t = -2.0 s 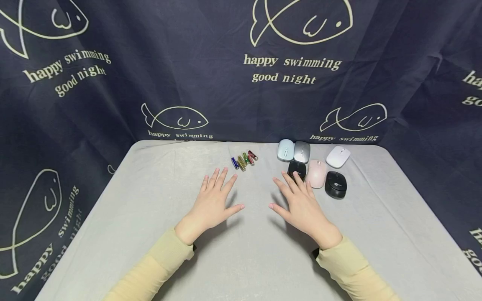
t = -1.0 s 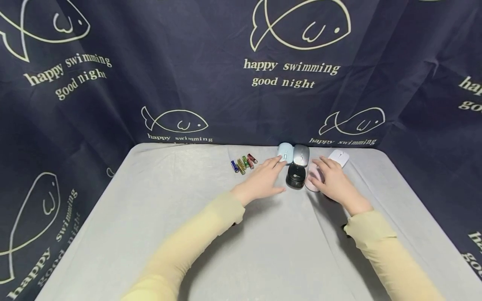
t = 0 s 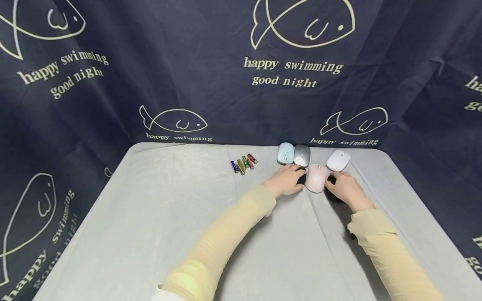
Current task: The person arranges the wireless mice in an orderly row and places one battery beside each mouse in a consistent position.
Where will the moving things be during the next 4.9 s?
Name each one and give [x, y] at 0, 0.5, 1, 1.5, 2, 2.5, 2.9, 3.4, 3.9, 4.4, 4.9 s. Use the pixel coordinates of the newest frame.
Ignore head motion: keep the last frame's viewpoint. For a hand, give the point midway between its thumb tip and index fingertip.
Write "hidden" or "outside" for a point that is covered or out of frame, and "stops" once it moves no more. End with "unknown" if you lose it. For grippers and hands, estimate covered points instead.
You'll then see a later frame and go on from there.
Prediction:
small black wireless mouse: [299, 177] [296, 182] [294, 183] [291, 182] [283, 180] [272, 176] [253, 177] [234, 185] [216, 187] [208, 189] [213, 186]
left hand: [311, 179] [307, 185] [304, 186] [300, 184] [292, 181] [280, 178] [262, 179] [243, 186] [225, 188] [217, 191] [222, 188]

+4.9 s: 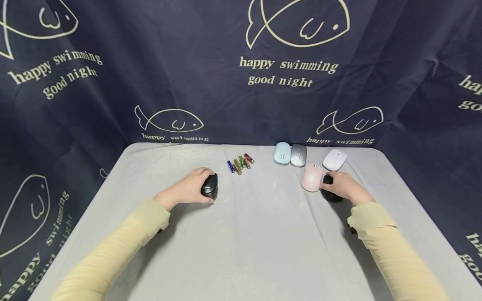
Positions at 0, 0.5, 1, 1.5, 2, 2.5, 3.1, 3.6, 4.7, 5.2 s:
black wireless mouse with logo: [331, 188] [331, 188] [331, 188] [331, 188] [331, 188] [332, 188] [332, 188] [331, 188] [330, 185] [315, 181]
right hand: [328, 180] [328, 181] [328, 181] [328, 180] [329, 177] [331, 181] [329, 186] [329, 187] [328, 184] [313, 181]

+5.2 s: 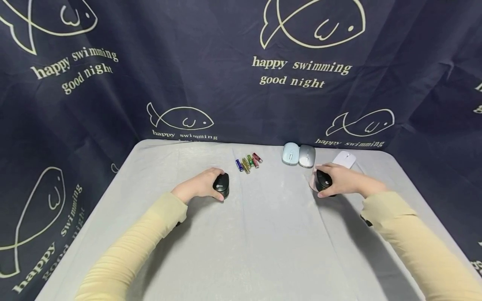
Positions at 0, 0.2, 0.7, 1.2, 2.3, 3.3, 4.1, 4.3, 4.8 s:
black wireless mouse with logo: [325, 182] [317, 180] [297, 177] [281, 180] [257, 187] stops
right hand: [323, 182] [315, 180] [295, 177] [279, 181] [255, 188] [254, 187] [259, 182] [264, 179] [280, 178]

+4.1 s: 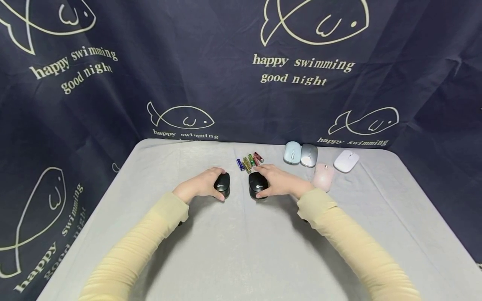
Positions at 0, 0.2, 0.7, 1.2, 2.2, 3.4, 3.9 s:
right hand: [260, 182] [265, 179] [281, 178] [302, 173] [319, 173] [321, 177] [321, 178]

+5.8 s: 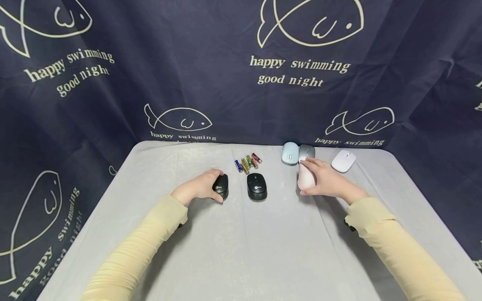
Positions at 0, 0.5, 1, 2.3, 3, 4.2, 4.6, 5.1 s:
pink wireless mouse: [307, 178] [303, 183] [298, 187] stops
right hand: [307, 178] [302, 184] [298, 188] [296, 188] [295, 188] [300, 173] [314, 160] [327, 149]

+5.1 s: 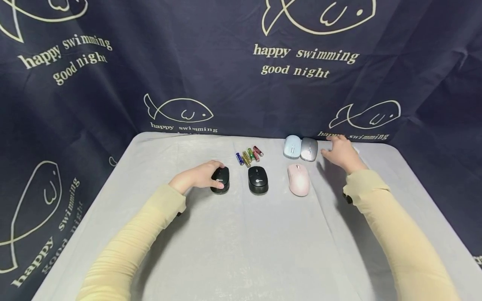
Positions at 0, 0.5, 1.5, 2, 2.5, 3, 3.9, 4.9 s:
white wireless mouse: [347, 155] [347, 155] [339, 155] [339, 155] [340, 154] [342, 152] [338, 143] [311, 147]
right hand: [331, 144] [339, 136] [347, 144] [350, 146] [348, 147] [349, 143] [342, 131] [315, 132]

